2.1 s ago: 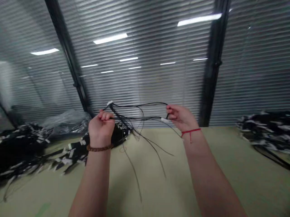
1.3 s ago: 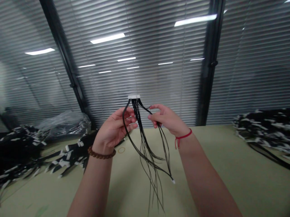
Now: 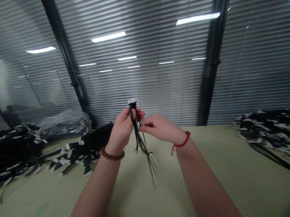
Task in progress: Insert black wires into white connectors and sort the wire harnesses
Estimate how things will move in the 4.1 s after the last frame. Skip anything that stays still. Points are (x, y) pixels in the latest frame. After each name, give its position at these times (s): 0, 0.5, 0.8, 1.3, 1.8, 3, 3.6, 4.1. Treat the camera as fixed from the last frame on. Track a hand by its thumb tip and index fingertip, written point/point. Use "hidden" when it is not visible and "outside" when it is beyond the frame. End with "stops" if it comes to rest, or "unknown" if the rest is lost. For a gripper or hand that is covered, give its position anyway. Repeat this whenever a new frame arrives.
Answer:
black wire harness with white connectors: (139, 136) (129, 140) (120, 121) (124, 137) (146, 140) (157, 133) (153, 141) (156, 146)
right hand: (138, 128)/(148, 134) (142, 125)/(143, 127) (166, 113)/(162, 111) (151, 122)/(152, 119) (149, 113)/(150, 111) (162, 104)/(165, 110) (155, 115)/(157, 119) (150, 115)/(153, 119)

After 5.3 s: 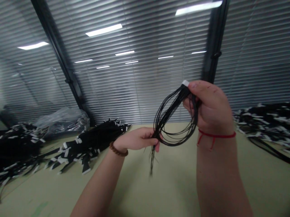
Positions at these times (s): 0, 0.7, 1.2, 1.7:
black wire harness with white connectors: (169, 118) (153, 125) (161, 121) (159, 179)
left hand: (162, 142)/(161, 143) (155, 126)/(150, 132) (158, 139)/(155, 148) outside/(169, 211)
right hand: (187, 84)/(191, 95) (155, 102)/(161, 109) (166, 90)/(169, 97) unknown

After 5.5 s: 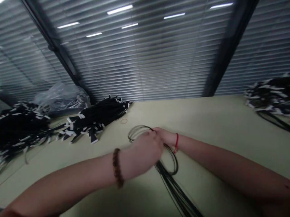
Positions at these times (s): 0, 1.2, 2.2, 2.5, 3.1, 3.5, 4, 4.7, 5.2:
black wire harness with white connectors: (161, 164) (159, 157) (153, 151) (154, 153) (151, 147) (147, 146) (150, 150) (148, 146) (145, 144)
left hand: (157, 150)/(162, 153) (155, 145)/(154, 147) (151, 145)/(150, 147) (152, 145)/(152, 145) (144, 136)/(144, 131) (143, 136)/(142, 131) (147, 142)/(148, 136) (147, 140)/(148, 137) (145, 140)/(146, 134)
right hand: (143, 135)/(145, 140) (150, 136)/(157, 140) (151, 143)/(154, 144) (150, 145)/(151, 145) (191, 160)/(190, 167) (166, 167)/(164, 171) (153, 146)/(152, 154) (168, 122)/(171, 137) (180, 97)/(177, 113)

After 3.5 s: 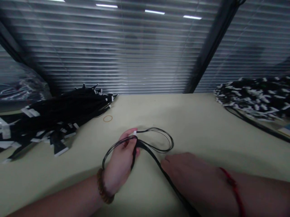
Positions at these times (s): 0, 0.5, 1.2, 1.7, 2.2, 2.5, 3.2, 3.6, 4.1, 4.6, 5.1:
black wire harness with white connectors: (145, 148) (151, 154) (150, 150) (149, 148) (150, 152) (149, 153) (148, 148) (148, 151) (149, 150) (149, 150) (149, 153)
left hand: (139, 137)/(137, 130) (147, 144)/(146, 136) (146, 142)/(146, 137) (144, 142)/(143, 134) (149, 142)/(146, 138) (149, 141)/(147, 138) (142, 140)/(141, 132) (145, 142)/(144, 135) (144, 141)/(144, 135) (144, 142)/(144, 134) (146, 141)/(145, 138)
right hand: (170, 171)/(166, 175) (154, 149)/(154, 159) (177, 117)/(178, 136) (199, 85)/(185, 107) (155, 139)/(157, 146) (154, 140)/(157, 148) (175, 144)/(184, 153) (152, 146)/(157, 156) (176, 135)/(177, 153) (189, 94)/(184, 113) (154, 140)/(156, 145)

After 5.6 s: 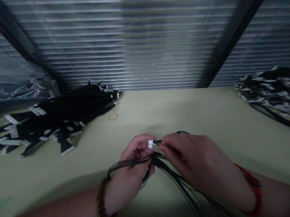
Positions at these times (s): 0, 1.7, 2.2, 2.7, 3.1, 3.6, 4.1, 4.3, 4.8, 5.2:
black wire harness with white connectors: (158, 162) (156, 157) (160, 158) (155, 154) (155, 158) (155, 159) (157, 159) (155, 158) (157, 161) (158, 164)
left hand: (153, 148)/(153, 143) (152, 145)/(151, 137) (151, 145)/(148, 135) (147, 143)/(145, 133) (149, 148)/(149, 138) (150, 147)/(149, 137) (149, 147)/(148, 136) (149, 147)/(148, 137) (151, 150)/(149, 140) (153, 148)/(154, 145)
right hand: (164, 147)/(166, 151) (167, 156)/(165, 168) unknown

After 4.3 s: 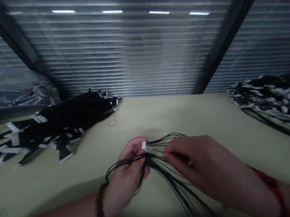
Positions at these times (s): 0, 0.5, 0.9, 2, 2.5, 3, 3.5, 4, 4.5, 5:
black wire harness with white connectors: (153, 162) (155, 165) (156, 168) (153, 163) (154, 164) (155, 162) (154, 162) (154, 164) (157, 169) (158, 170)
left hand: (148, 152)/(146, 142) (149, 155)/(147, 145) (151, 153)/(152, 149) (149, 150)/(148, 144) (149, 151)/(148, 143) (147, 151)/(147, 142) (147, 151)/(146, 142) (146, 149)/(148, 144) (154, 156)/(156, 152) (158, 159)/(158, 150)
right hand: (171, 151)/(174, 162) (167, 153)/(169, 162) (165, 155)/(169, 167) (157, 160)/(167, 172) (192, 143)/(187, 167) (215, 94)/(206, 115) (168, 149)/(170, 156) (165, 150)/(167, 158) (162, 155)/(161, 163) (170, 132)/(171, 122)

